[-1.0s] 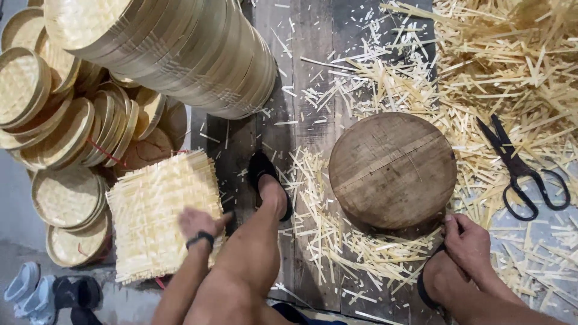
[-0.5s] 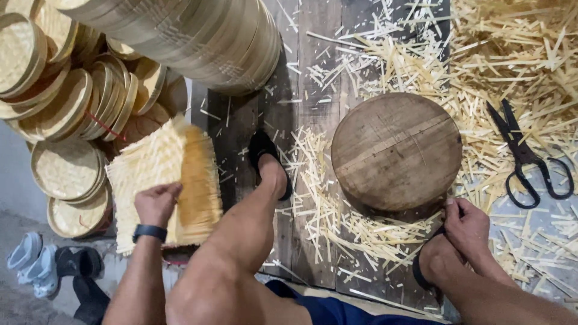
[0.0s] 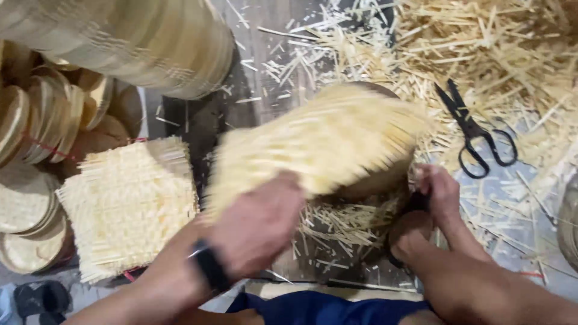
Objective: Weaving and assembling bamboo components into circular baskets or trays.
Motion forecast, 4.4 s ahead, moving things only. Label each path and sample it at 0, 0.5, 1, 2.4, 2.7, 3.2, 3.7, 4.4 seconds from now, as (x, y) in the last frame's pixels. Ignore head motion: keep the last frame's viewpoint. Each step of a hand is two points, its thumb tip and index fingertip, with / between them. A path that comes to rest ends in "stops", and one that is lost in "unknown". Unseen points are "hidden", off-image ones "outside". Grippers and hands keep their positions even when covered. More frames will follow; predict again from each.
square woven bamboo mat: (312, 149) (358, 134) (355, 128) (358, 132) (364, 140) stops
thin bamboo hoop: hidden hidden hidden outside outside outside (544, 98) (372, 126)
left hand: (283, 210)/(290, 195) (306, 150)/(284, 143) (301, 143)/(291, 140) (308, 142)/(283, 124) (310, 138)/(270, 115) (315, 131)/(276, 113) (344, 112)/(383, 111) (280, 114)/(294, 125)
right hand: (434, 169)/(420, 170) (427, 162)/(432, 162) (356, 165)/(356, 133) outside outside outside outside (481, 95)/(474, 111)

